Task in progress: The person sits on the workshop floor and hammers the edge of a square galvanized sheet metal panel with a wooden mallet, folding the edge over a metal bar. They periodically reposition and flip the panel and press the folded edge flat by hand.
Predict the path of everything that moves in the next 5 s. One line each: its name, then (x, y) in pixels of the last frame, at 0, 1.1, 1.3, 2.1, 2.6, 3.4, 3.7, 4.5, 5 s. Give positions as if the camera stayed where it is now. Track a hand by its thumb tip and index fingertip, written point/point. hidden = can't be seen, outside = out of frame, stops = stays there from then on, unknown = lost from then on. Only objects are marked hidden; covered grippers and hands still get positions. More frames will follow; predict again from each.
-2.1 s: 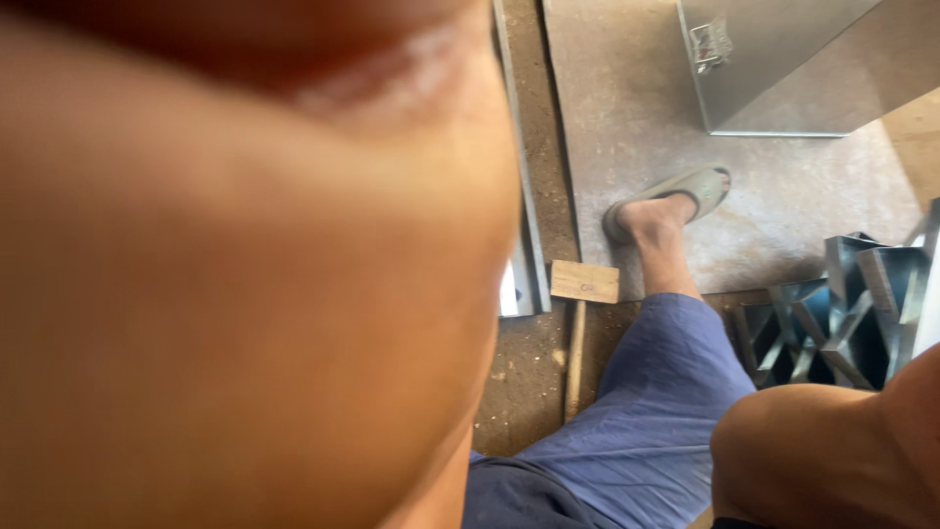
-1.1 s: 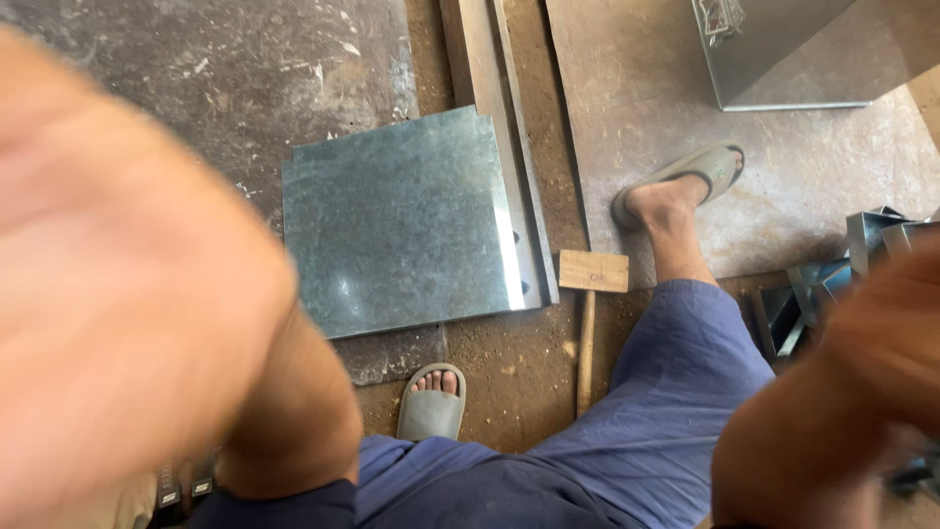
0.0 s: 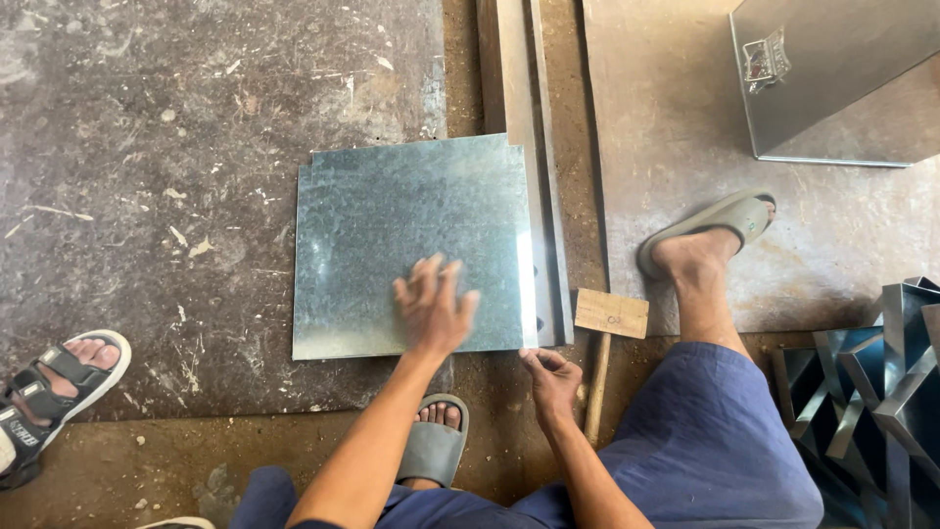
wooden mallet: (607, 339) (627, 143) (713, 116) (586, 220) (725, 225) (543, 176) (547, 170) (609, 313) (676, 374)
left hand: (476, 293)/(457, 260) (531, 285)/(488, 209) (532, 285)/(488, 207) (530, 291)/(487, 214) (529, 286)/(486, 210) (527, 288)/(482, 211) (525, 289)/(481, 212) (483, 244)/(474, 211) (481, 242)/(467, 212)
right hand: (520, 347)/(524, 347) (603, 255)/(585, 287) (584, 219)/(574, 245) (573, 327)/(571, 355) (597, 304)/(586, 317) (561, 254)/(551, 283) (559, 246)/(549, 276) (582, 395)/(568, 408) (582, 440)/(563, 460)

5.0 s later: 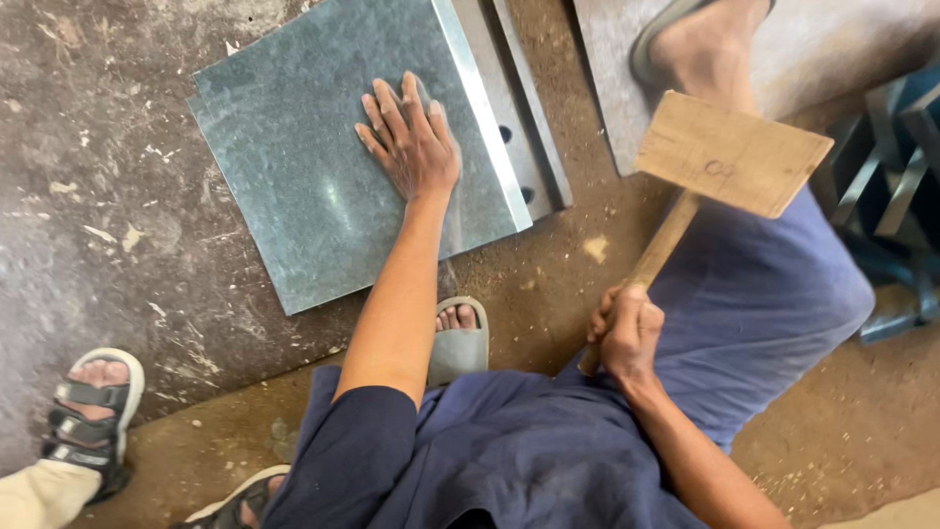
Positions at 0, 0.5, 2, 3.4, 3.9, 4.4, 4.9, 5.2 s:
square galvanized sheet metal panel: (360, 144) (356, 137) (347, 139) (342, 141) (342, 138) (345, 144) stops
wooden mallet: (702, 188) (636, 215) outside (564, 40) (716, 112) (666, 156) (600, 204) (698, 148)
left hand: (436, 103)/(405, 67) (438, 102)/(401, 66) (429, 90)/(386, 54) (425, 90)/(382, 53) (423, 95)/(385, 60) (422, 99)/(387, 64) (441, 93)/(407, 48) (429, 89)/(400, 50)
right hand: (608, 289)/(592, 312) (591, 308)/(583, 337) (582, 76)/(567, 108) (581, 125)/(574, 148) (619, 204)/(608, 226) (627, 259)/(610, 284) (608, 283)/(599, 316) (651, 242)/(630, 274)

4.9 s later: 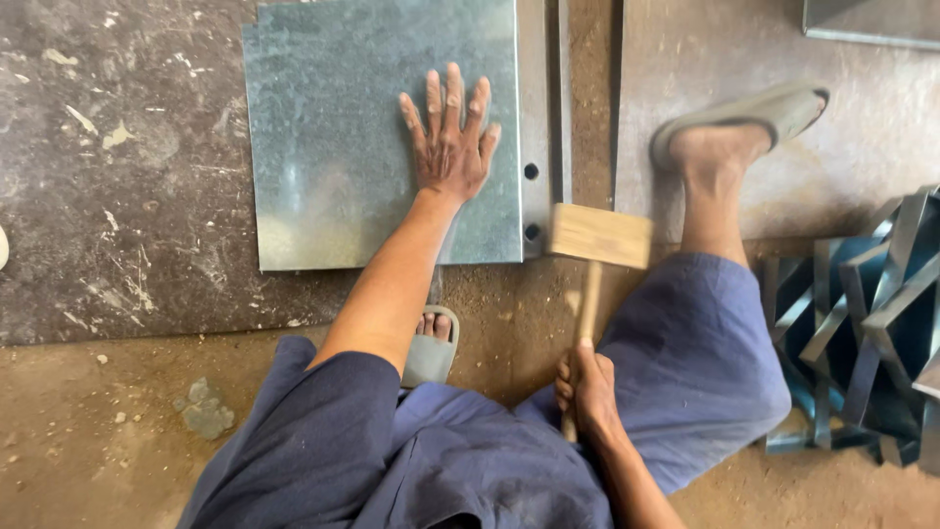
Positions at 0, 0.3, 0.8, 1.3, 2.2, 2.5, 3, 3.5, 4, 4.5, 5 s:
wooden mallet: (596, 267) (695, 247) (605, 192) (697, 139) (592, 72) (629, 57) (583, 31) (586, 3) outside (544, 30) (562, 85)
left hand: (496, 123)/(481, 73) (485, 115)/(471, 72) (481, 112)/(465, 65) (476, 108)/(458, 61) (471, 105)/(451, 58) (525, 112)/(479, 50) (530, 140)/(479, 65) (530, 139)/(478, 63) (530, 139)/(477, 63) (530, 140)/(479, 62) (497, 107)/(485, 63)
right hand: (585, 340)/(567, 370) (633, 315)/(607, 338) (617, 257)/(598, 285) (617, 200)/(601, 220) (591, 155)/(587, 169) (600, 163)/(585, 198) (573, 167)/(569, 201) (558, 129)/(561, 164) (567, 98)/(565, 139) (553, 146)/(558, 185) (565, 191)/(567, 222)

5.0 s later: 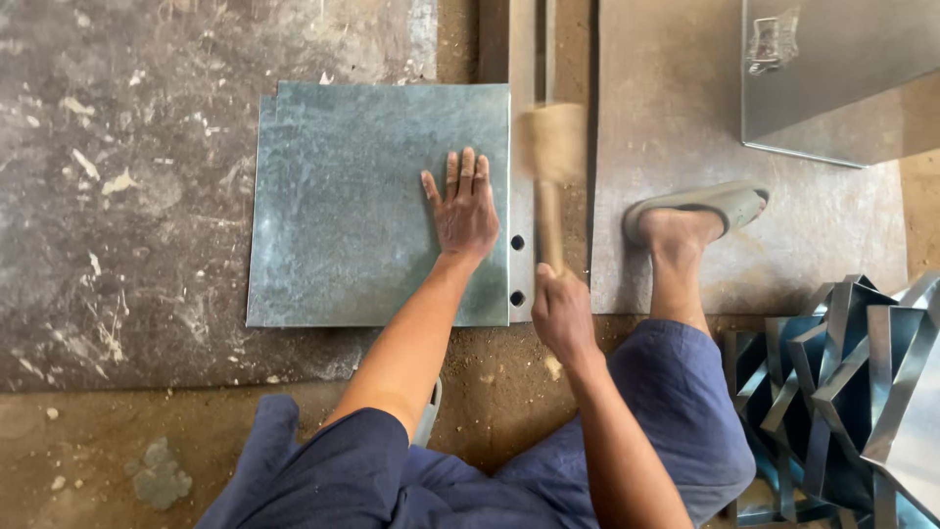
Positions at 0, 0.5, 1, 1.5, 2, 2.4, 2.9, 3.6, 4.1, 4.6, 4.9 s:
wooden mallet: (549, 176) (606, 204) (546, 222) (601, 318) (582, 230) (529, 296) (592, 307) (535, 340) (620, 329) (605, 310) (623, 271)
left hand: (489, 187)/(480, 149) (481, 183)/(477, 146) (482, 186)/(484, 158) (478, 189)/(481, 167) (479, 191)/(487, 166) (484, 214)/(513, 210) (489, 210)/(514, 207) (486, 211)/(511, 208) (487, 212)/(513, 206) (488, 205)/(507, 179) (489, 200)/(490, 162)
right hand: (550, 266)/(550, 294) (556, 292)/(552, 315) (551, 326)/(551, 350) (551, 368)/(550, 388) (567, 337)/(562, 363) (550, 380)/(547, 399) (554, 370)/(547, 390) (554, 421)/(550, 440) (597, 401)/(573, 422) (602, 371)/(578, 395) (601, 325)/(576, 347)

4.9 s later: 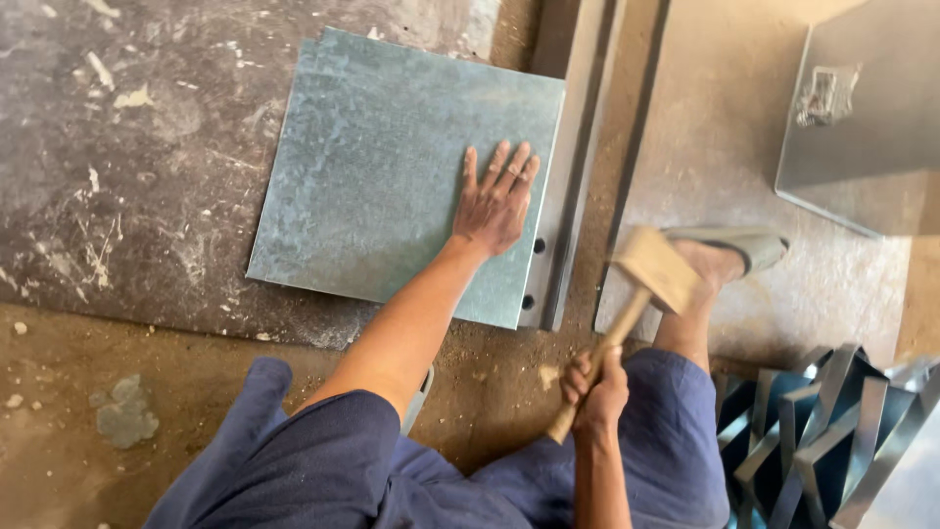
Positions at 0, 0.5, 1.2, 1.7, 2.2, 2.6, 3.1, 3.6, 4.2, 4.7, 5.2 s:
square galvanized sheet metal panel: (408, 179) (406, 184) (410, 190) (421, 192) (522, 212) (488, 217) (452, 221) (435, 194) (436, 186) stops
wooden mallet: (643, 297) (620, 203) (631, 255) (609, 318) stops
left hand: (523, 197)/(533, 158) (523, 194)/(527, 155) (516, 196)/(516, 170) (364, 326)/(369, 330) (406, 247)/(400, 249) (376, 227)/(371, 231) (325, 223)/(313, 222) (307, 198)/(294, 200) (310, 186)/(298, 189) (394, 227)/(380, 177) (485, 337)/(520, 257)
right hand: (608, 345)/(579, 362) (606, 264)/(590, 274) (606, 299)/(584, 317) (518, 278)/(520, 277) (476, 356)/(475, 353) (557, 374)/(584, 364) (530, 367)/(551, 361) (512, 319)/(519, 324) stops

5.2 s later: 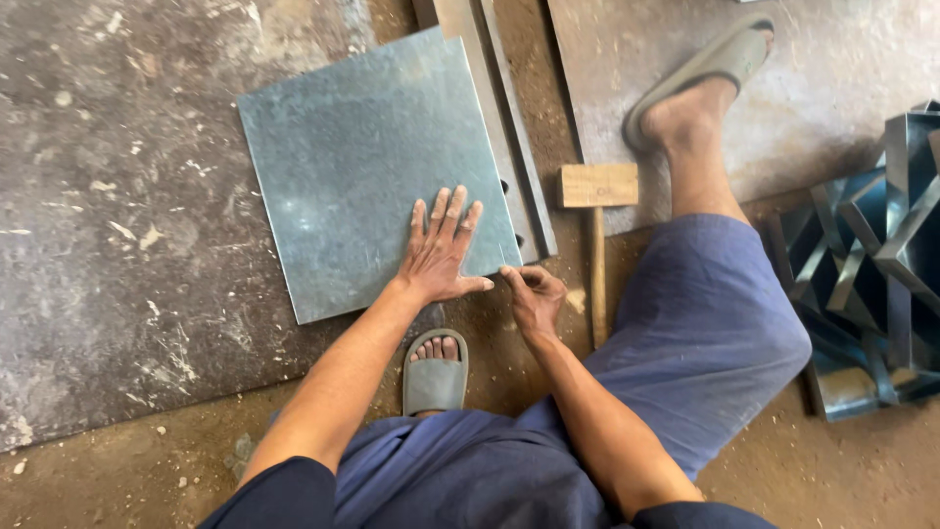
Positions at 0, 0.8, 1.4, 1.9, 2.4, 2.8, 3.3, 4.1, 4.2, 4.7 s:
wooden mallet: (598, 216) (592, 214) (578, 249) (553, 283) (707, 161) (700, 186) (583, 256) (559, 191) (563, 150) (502, 29)
left hand: (486, 284)/(475, 199) (495, 285)/(463, 203) (495, 282)/(460, 201) (495, 283)/(456, 200) (495, 284)/(459, 201) (494, 281)/(459, 197) (493, 284)/(457, 198) (498, 195)/(436, 133) (498, 186)/(430, 123) (498, 187)/(429, 119)
right hand: (504, 260)/(510, 265) (571, 276)/(574, 294) (598, 327)/(599, 340) (595, 331)/(598, 336) (632, 286)/(611, 307) (605, 291)/(597, 310) (594, 334)/(596, 354) (573, 254)/(572, 290) (569, 218)/(562, 254) (536, 125)/(535, 154)

